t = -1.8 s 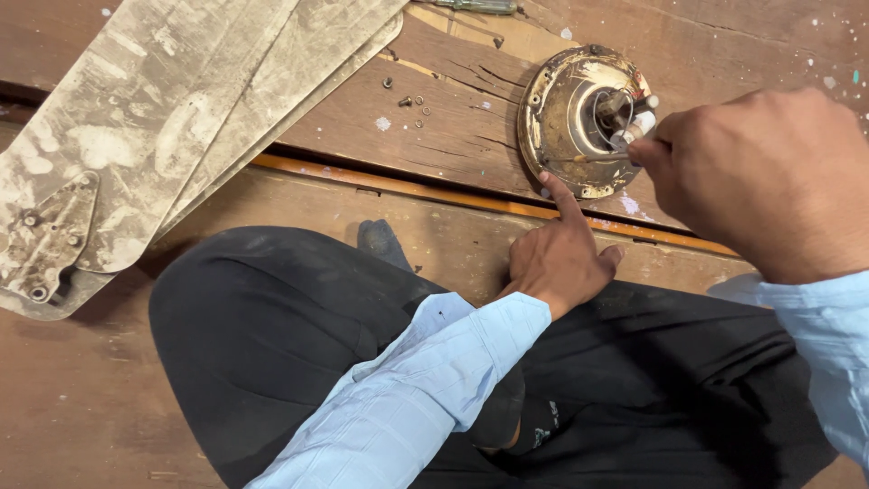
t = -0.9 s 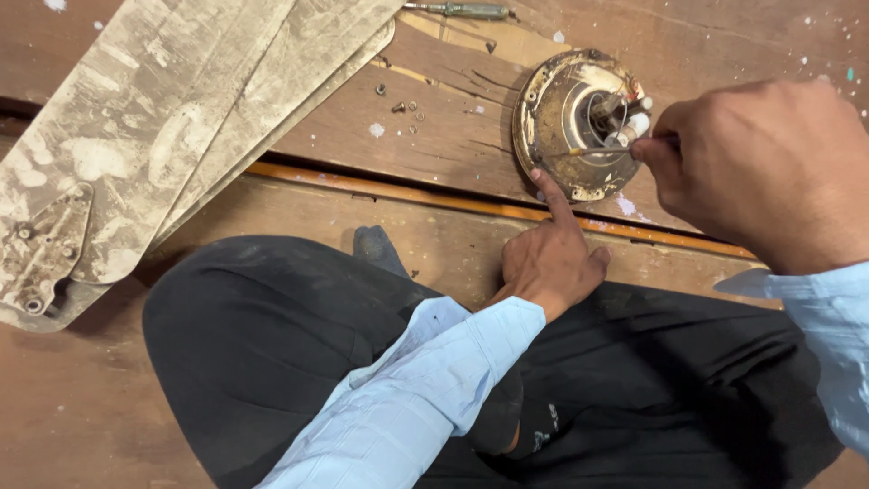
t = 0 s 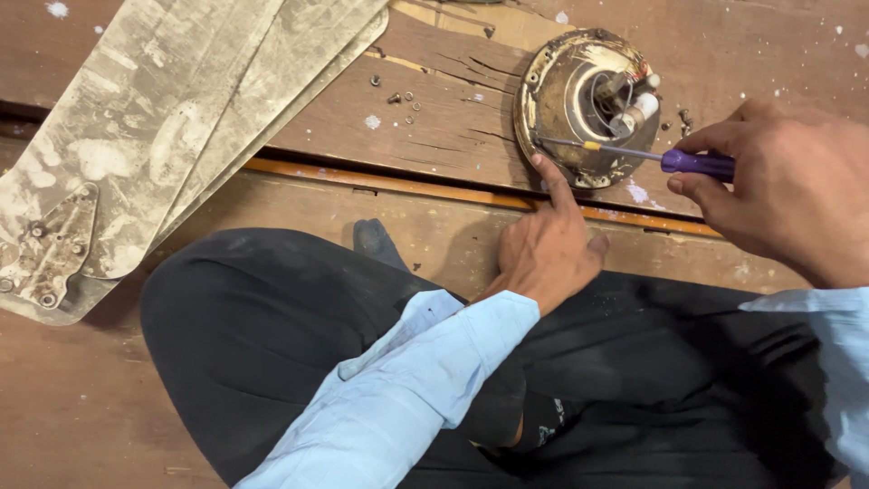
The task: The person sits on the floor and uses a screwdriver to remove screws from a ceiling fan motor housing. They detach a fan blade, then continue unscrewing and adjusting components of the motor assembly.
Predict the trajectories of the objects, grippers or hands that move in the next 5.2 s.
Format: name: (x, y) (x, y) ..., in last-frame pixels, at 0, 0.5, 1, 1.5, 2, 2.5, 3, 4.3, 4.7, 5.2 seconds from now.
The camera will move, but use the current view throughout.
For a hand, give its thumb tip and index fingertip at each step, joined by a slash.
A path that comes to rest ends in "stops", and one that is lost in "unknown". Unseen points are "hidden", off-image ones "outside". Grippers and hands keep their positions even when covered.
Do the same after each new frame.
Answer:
purple-handled screwdriver: (646, 155) (605, 181) (606, 190) (633, 180) (616, 176) (608, 182) (610, 166) (601, 138) (610, 138) (622, 142)
left hand: (604, 243)/(529, 158) (521, 216)/(501, 175) (515, 155)/(523, 133) (524, 150)/(522, 139) (526, 145)/(525, 127) (515, 154)/(515, 125) (512, 144)/(511, 131) (502, 127)/(515, 122) (501, 128)/(512, 125) (520, 132)/(505, 124)
right hand: (671, 173)/(686, 154) (631, 206)/(642, 192) (621, 210)/(627, 213) (643, 201)/(651, 200) (631, 197)/(643, 192) (628, 198)/(640, 191) (628, 171)/(655, 170) (613, 144)/(638, 112) (655, 137)/(647, 116) (668, 147)/(658, 130)

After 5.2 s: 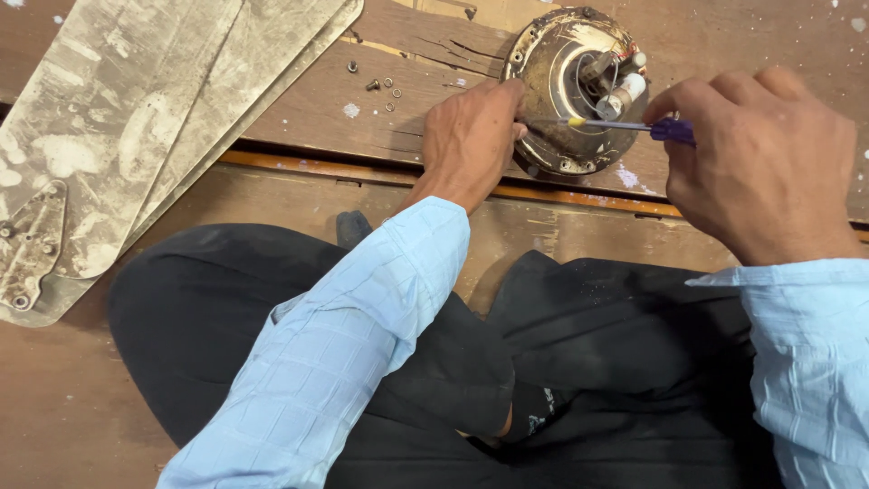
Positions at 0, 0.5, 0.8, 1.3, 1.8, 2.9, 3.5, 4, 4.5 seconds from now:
purple-handled screwdriver: (633, 126) (624, 125) (614, 117) (622, 119) (629, 124) (598, 134) (671, 131) (727, 110) (732, 108)
left hand: (526, 121)/(511, 114) (520, 133)/(533, 94) (531, 127)/(534, 112) (548, 126)/(545, 115) (515, 140)/(517, 98) (543, 147)/(533, 138) (610, 156)/(605, 163) (607, 163)/(602, 145) (590, 145)/(586, 134)
right hand: (683, 129)/(672, 112) (644, 159)/(664, 135) (632, 155)/(656, 128) (637, 163)/(648, 131) (634, 169)/(631, 151) (604, 178)/(609, 166) (608, 163)/(621, 149) (679, 141)/(681, 144) (695, 136)/(695, 135)

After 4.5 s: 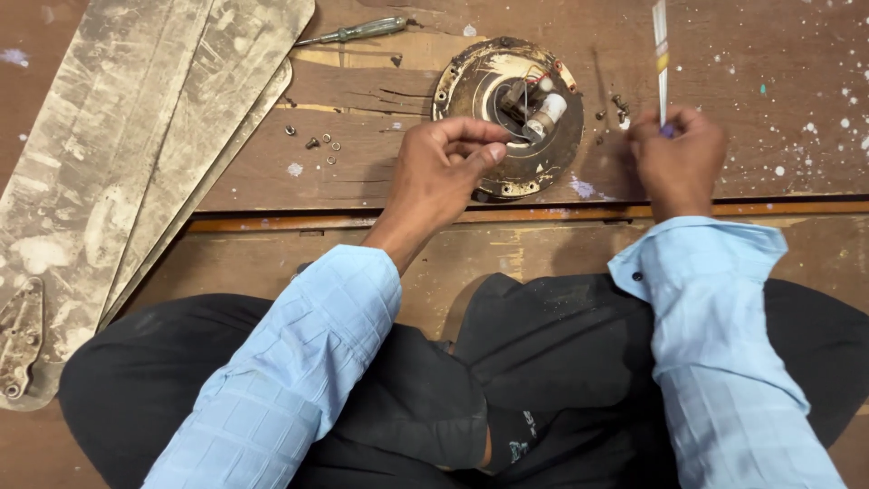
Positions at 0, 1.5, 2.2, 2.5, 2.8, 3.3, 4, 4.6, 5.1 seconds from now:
purple-handled screwdriver: (663, 88) (607, 115) (613, 121) (609, 112) (601, 107) (587, 111) (520, 180) (504, 185) (482, 181)
round fan motor housing: (508, 118) (508, 118) (499, 112) (497, 115) (489, 112) (492, 122) (494, 124) stops
left hand: (501, 150)/(499, 139) (464, 151)/(439, 127) (465, 172)/(426, 217) (433, 133)/(395, 165) (428, 138)/(406, 138) (413, 137)/(404, 124) (432, 174)/(412, 120) (439, 174)/(411, 120) (441, 167)/(416, 114)
right hand: (631, 121)/(632, 121) (585, 140)/(621, 150) (624, 145)/(635, 137) (622, 141)/(635, 130) (611, 140)/(623, 129) (593, 138)/(605, 123) (542, 202)/(540, 176) (531, 208)/(522, 184) (508, 230)/(488, 178)

